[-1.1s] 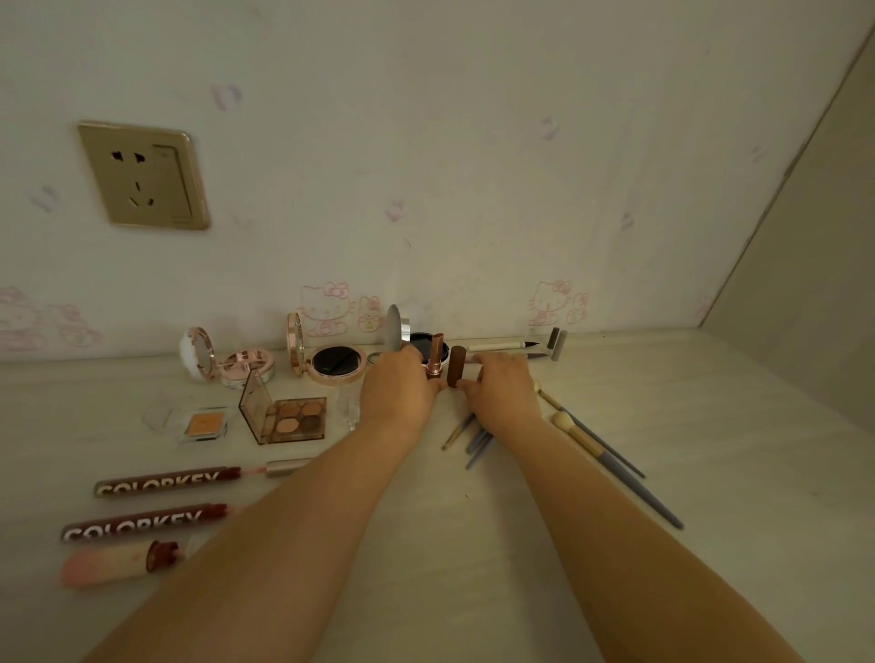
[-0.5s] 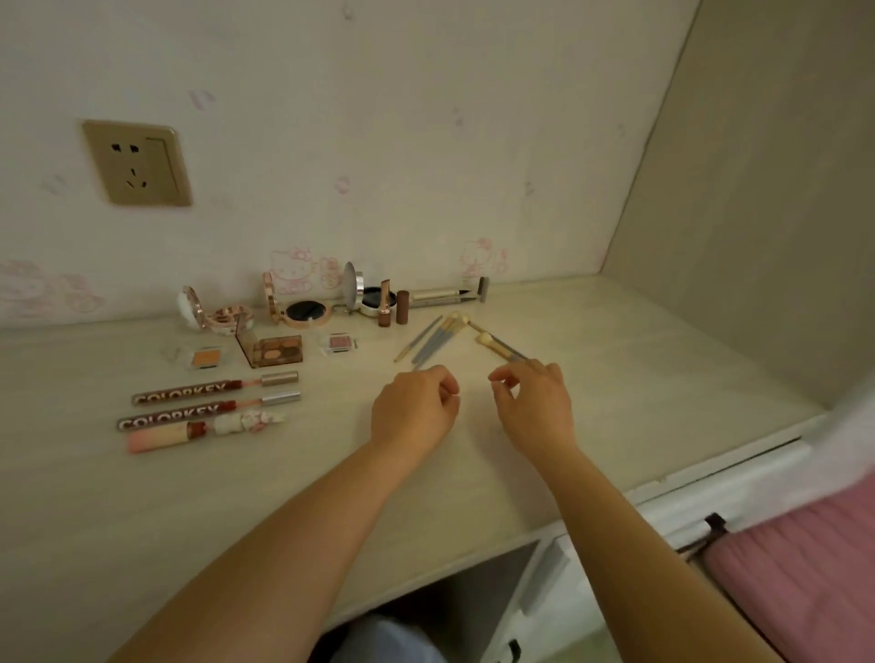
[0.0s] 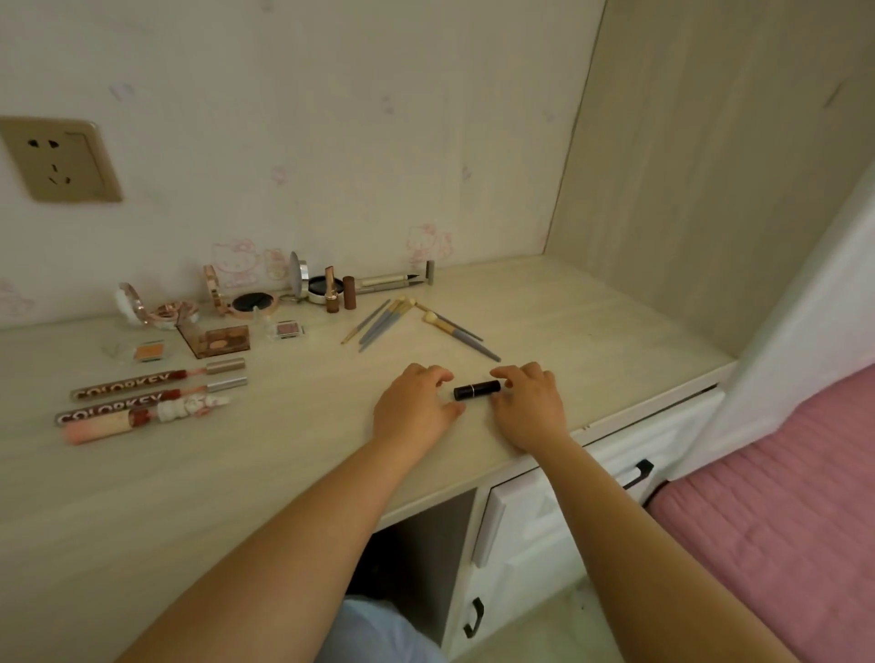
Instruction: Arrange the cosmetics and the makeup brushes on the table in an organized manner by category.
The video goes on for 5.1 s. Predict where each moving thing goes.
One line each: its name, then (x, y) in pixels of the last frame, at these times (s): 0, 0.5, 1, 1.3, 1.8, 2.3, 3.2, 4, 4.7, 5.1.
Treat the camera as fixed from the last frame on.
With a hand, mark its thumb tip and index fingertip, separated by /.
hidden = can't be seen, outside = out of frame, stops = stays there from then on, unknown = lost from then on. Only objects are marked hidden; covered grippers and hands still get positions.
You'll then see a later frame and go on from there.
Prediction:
black lipstick base: (463, 394) (434, 384) (279, 377) (267, 389) (280, 348) (326, 302) (332, 305) stops
black lipstick cap: (485, 388) (456, 376) (300, 361) (285, 366) (343, 329) (353, 289) (352, 307) stops
wide-headed gray makeup brush: (380, 323) (380, 323) (380, 323) (380, 323) (380, 323) (380, 323) (380, 323) (380, 323) (380, 323) (389, 307)
medium gray makeup brush: (387, 325) (387, 325) (387, 325) (387, 325) (387, 325) (387, 325) (387, 325) (387, 325) (387, 325) (398, 307)
left hand: (463, 397)/(450, 368) (445, 382)/(438, 374) (298, 366)/(294, 368) (283, 376)/(280, 388) (292, 349)/(292, 352) (331, 297)/(325, 300) (333, 302)/(325, 302) (329, 312)/(322, 304) (373, 336)/(371, 319) (400, 322)/(392, 302)
right hand: (495, 385)/(492, 365) (462, 367)/(456, 368) (307, 343)/(291, 356) (286, 360)/(280, 380) (347, 325)/(335, 331) (354, 287)/(352, 291) (350, 301)/(360, 296) (351, 301)/(364, 296) (439, 327)/(435, 326) (458, 320)/(462, 317)

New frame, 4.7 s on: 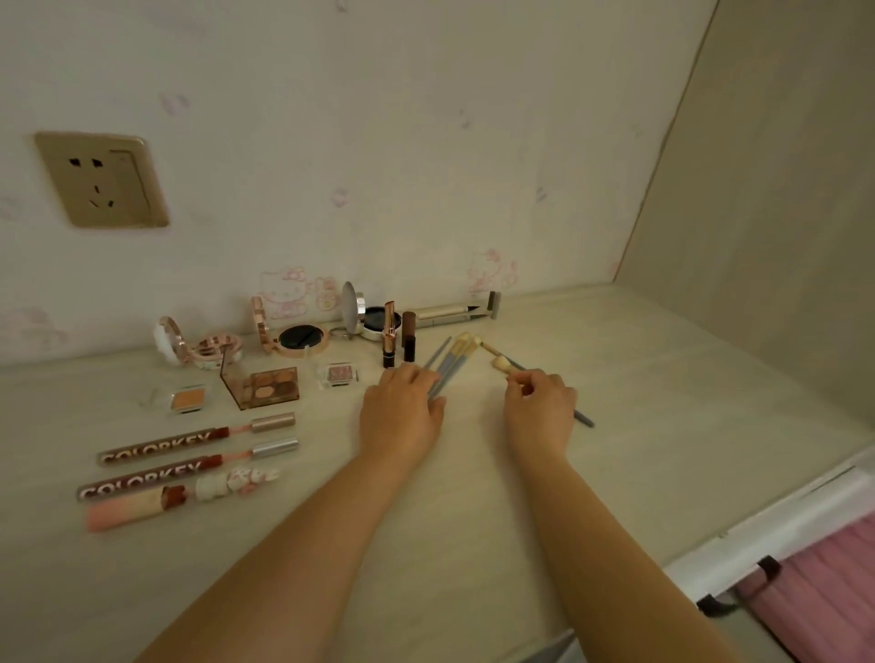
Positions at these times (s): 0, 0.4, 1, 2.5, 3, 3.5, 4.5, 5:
small thin gray makeup brush: (437, 354) (434, 360) hidden (372, 522) (363, 474) (341, 442) (337, 436) (337, 436)
wide-headed gray makeup brush: (448, 364) (456, 352) (423, 384) (425, 447) (423, 445) (379, 439) (363, 423) (363, 418)
medium gray makeup brush: (455, 368) (466, 353) (435, 396) (438, 426) (437, 426) (433, 436) (425, 458) (428, 459)
large gray makeup brush: (533, 385) (528, 379) (534, 393) (467, 499) (443, 438) (471, 489) (471, 489) (459, 447)
long thin gray makeup brush: (513, 362) (519, 366) (520, 373) (448, 405) (448, 406) (448, 406) (460, 422) (465, 414)
left hand: (441, 390)/(437, 367) (469, 370)/(458, 343) (408, 396)/(423, 371) (337, 492)/(362, 492) (394, 502)/(387, 463) (366, 467)/(365, 438) (436, 452)/(444, 410) (467, 462)/(464, 421)
right hand: (518, 381)/(511, 377) (538, 371)/(539, 365) (551, 393)/(543, 391) (419, 440)/(439, 442) (418, 434)/(444, 438) (376, 427)/(410, 433) (474, 405)/(480, 412) (468, 408)/(488, 409)

